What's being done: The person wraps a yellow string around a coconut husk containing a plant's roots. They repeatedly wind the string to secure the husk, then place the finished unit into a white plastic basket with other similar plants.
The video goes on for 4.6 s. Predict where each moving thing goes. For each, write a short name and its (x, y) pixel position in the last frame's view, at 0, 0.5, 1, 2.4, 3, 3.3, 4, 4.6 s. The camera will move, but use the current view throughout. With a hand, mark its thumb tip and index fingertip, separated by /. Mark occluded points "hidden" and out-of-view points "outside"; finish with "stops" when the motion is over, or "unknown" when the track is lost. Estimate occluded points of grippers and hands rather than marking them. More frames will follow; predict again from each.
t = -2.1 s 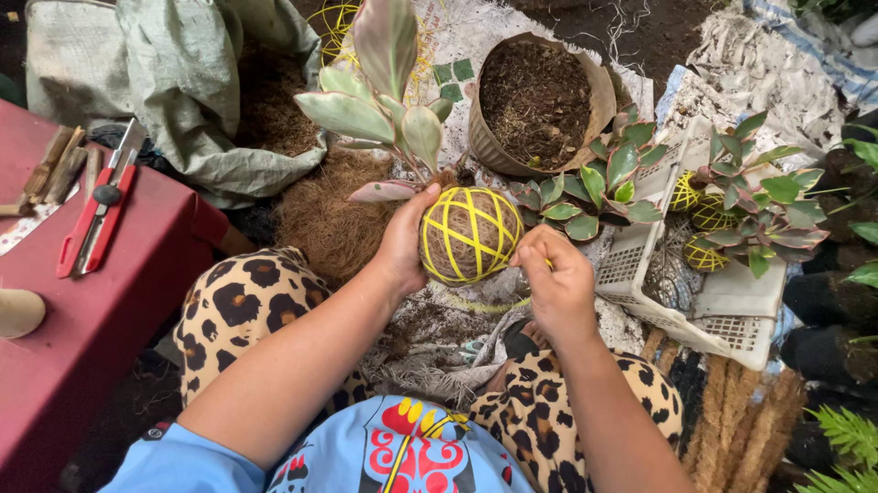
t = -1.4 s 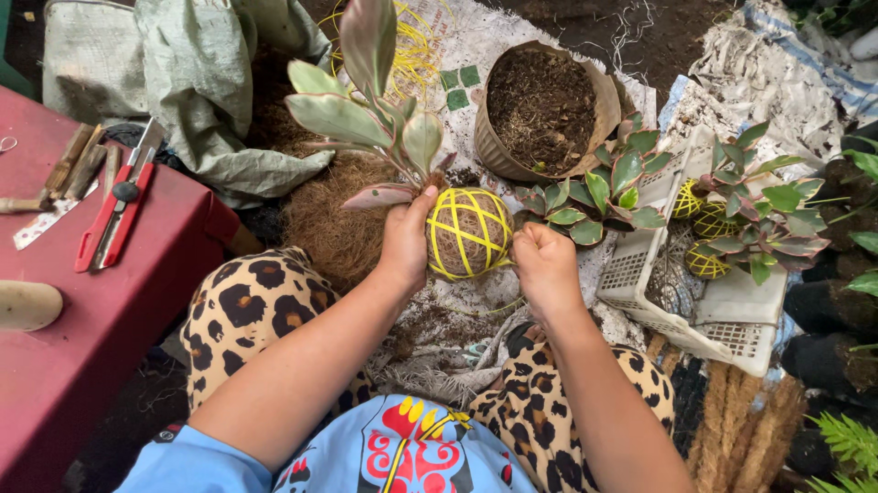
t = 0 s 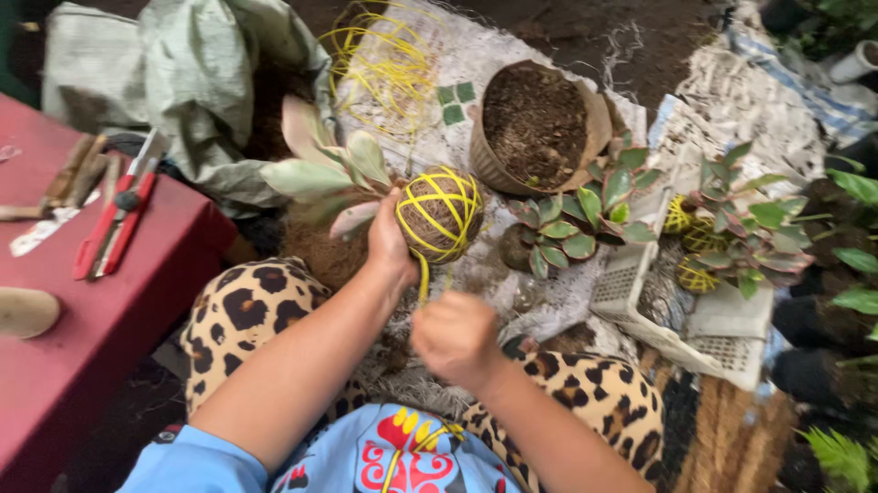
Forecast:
variegated plant in coconut husk ball: (431, 208) (435, 212) (441, 223) (451, 233) (446, 245) (453, 250) (448, 239) (452, 224)
yellow string: (439, 219) (443, 221) (470, 234) (456, 249) (449, 260) (458, 266) (460, 261) (455, 248)
left hand: (393, 188)/(417, 189) (405, 191)/(437, 190) (410, 192)/(443, 192) (422, 201)/(458, 209) (426, 208)/(478, 220) (429, 213)/(486, 222) (417, 202)/(464, 210) (414, 193)/(456, 200)
right hand: (414, 329)/(426, 337) (432, 324)/(444, 329) (592, 243)/(618, 250) (472, 272)/(478, 240) (455, 279)/(461, 232) (516, 231)/(516, 231) (497, 327)/(514, 302) (444, 294)/(445, 282)

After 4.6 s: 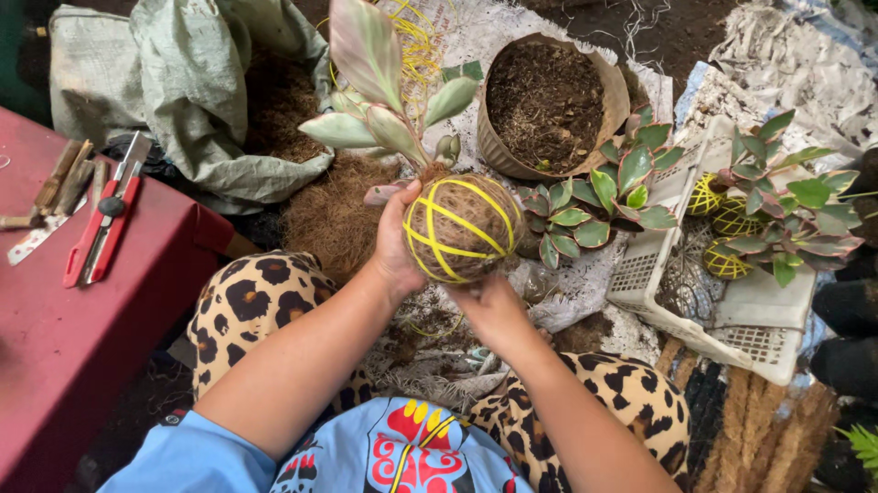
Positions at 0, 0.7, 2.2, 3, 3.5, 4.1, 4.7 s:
variegated plant in coconut husk ball: (454, 215) (479, 250) (459, 217) (478, 278) (445, 196) (454, 193) (459, 225)
yellow string: (460, 240) (506, 268) (484, 250) (507, 283) (482, 226) (497, 226) (495, 267)
left hand: (414, 184)/(458, 190) (457, 204)/(517, 222) (423, 180)/(476, 183) (474, 237)/(499, 235) (404, 162)/(431, 163) (411, 166)/(458, 163) (426, 176)/(465, 192)
right hand: (449, 288)/(451, 275) (626, 221)/(616, 228) (519, 279)/(529, 251) (633, 288)/(616, 299) (482, 300)/(511, 253) (560, 239)/(557, 268) (498, 299)/(496, 296)

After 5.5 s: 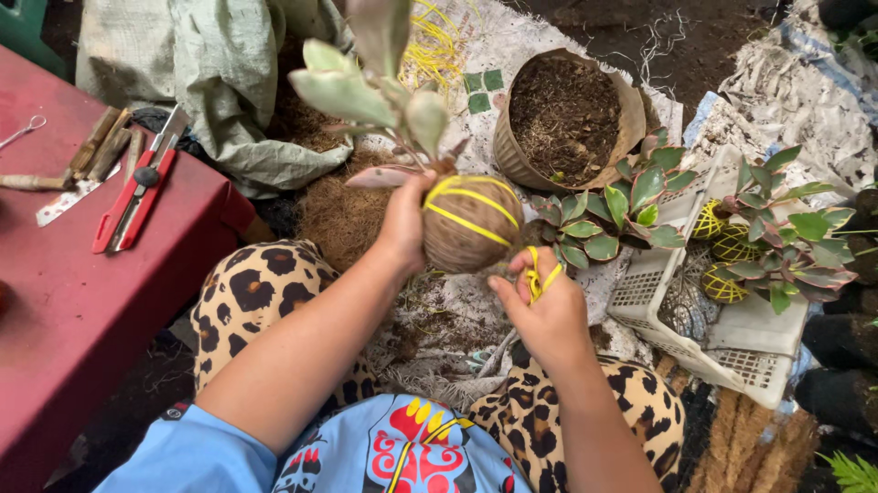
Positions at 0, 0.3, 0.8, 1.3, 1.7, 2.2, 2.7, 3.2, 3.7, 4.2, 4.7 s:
variegated plant in coconut husk ball: (462, 210) (472, 223) (482, 256) (489, 249) (455, 193) (464, 209) (479, 231) (485, 227) (431, 175) (455, 208) (472, 240)
yellow string: (508, 246) (528, 258) (534, 291) (513, 303) (517, 252) (541, 271) (538, 296) (461, 335) (579, 257) (544, 271) (547, 281)
left hand: (427, 170)/(455, 176) (446, 179)/(479, 189) (469, 204)/(486, 218) (479, 212)/(492, 221) (420, 161)/(462, 162) (430, 168)/(477, 174) (456, 198)/(465, 207) (459, 196)/(474, 204) (387, 140)/(427, 133) (414, 165)/(457, 172) (446, 191)/(467, 200)
right hand: (493, 284)/(514, 267) (509, 267)/(538, 218) (555, 274)/(551, 286) (562, 326)/(564, 345) (503, 296)/(518, 256) (556, 275)/(558, 271) (569, 280)/(574, 294) (443, 382)/(475, 371) (573, 277)/(584, 294) (587, 265)/(553, 271) (546, 273)/(536, 294)

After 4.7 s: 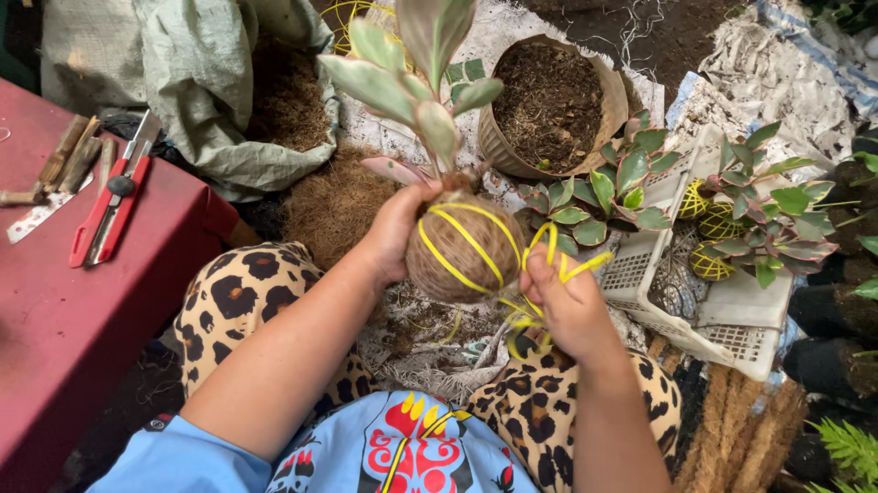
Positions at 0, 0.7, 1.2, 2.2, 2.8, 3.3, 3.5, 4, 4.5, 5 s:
variegated plant in coconut husk ball: (461, 233) (450, 222) (454, 235) (434, 199) (452, 225) (450, 214) (436, 193) (415, 181) (447, 215) (466, 233)
yellow string: (538, 270) (532, 257) (547, 284) (554, 250) (531, 273) (545, 289) (472, 316) (596, 252) (533, 270) (541, 311)
left hand: (432, 185)/(453, 193) (420, 178)/(447, 189) (447, 194)/(459, 201) (404, 160)/(438, 164) (431, 180)/(442, 191) (432, 182)/(439, 178) (404, 161)/(419, 166) (376, 145)/(416, 141) (412, 171)/(438, 179) (440, 188)/(458, 198)
right hand: (536, 262)/(528, 284) (492, 290)/(508, 290) (556, 309)/(530, 295) (550, 255)/(551, 254) (511, 275)/(521, 280) (522, 305)/(539, 324) (449, 338)/(457, 346) (592, 247)/(590, 240) (506, 271)/(519, 252) (550, 333)/(559, 339)

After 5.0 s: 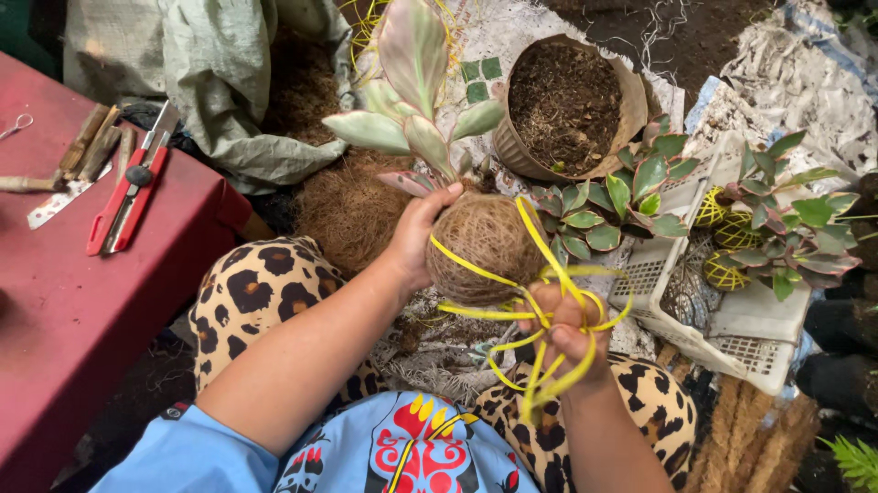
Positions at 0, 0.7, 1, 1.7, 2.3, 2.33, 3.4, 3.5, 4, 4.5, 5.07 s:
variegated plant in coconut husk ball: (477, 233) (489, 231) (480, 222) (473, 222) (464, 205) (464, 204) (463, 221) (462, 219) (433, 204) (425, 244) (450, 290)
yellow string: (551, 315) (572, 285) (574, 281) (547, 278) (560, 299) (559, 295) (551, 268) (550, 272) (564, 270) (577, 15) outside
left hand: (453, 186)/(471, 198) (473, 200)/(490, 201) (460, 187)/(477, 187) (464, 191)/(472, 187) (444, 169)/(449, 169) (443, 168)/(450, 170) (439, 177)/(478, 188) (437, 176)/(479, 188) (399, 168)/(429, 169) (393, 212)/(414, 217) (416, 264)/(436, 260)
right hand: (560, 337)/(569, 344) (573, 268)/(588, 291) (600, 258)/(597, 247) (525, 277)/(529, 271) (527, 299)/(535, 307) (520, 308)/(525, 313) (530, 274)/(540, 242) (524, 272)/(531, 259) (551, 263)/(551, 273) outside/(589, 6) outside

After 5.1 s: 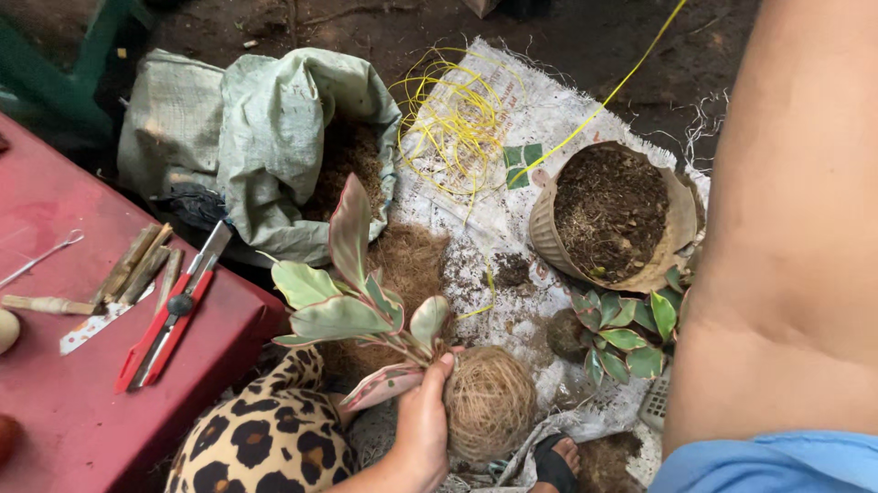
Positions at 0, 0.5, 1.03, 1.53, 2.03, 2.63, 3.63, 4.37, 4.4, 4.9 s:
variegated plant in coconut husk ball: (475, 392) (484, 404) (474, 403) (476, 406) (481, 380) (581, 409) (730, 360) (739, 342) stops
yellow string: (610, 96) (511, 63) (464, 126) (464, 126) (464, 126) hidden hidden hidden hidden hidden
left hand: (442, 360)/(462, 353) (458, 388)/(467, 378) (440, 405)/(446, 390) (443, 398)/(454, 387) (450, 359)/(460, 350) (536, 380)/(528, 361) (408, 338)/(418, 325) (349, 296)/(357, 316) (349, 296)/(357, 315) unknown
right hand: (599, 10)/(606, 21) (530, 20)/(535, 32) (483, 292)/(503, 274) (477, 288)/(470, 292) (592, 59)/(587, 67) (518, 448)/(534, 367) (659, 353)/(706, 357) (676, 379)/(683, 368) (690, 384)/(697, 376) (696, 363)/(723, 368)

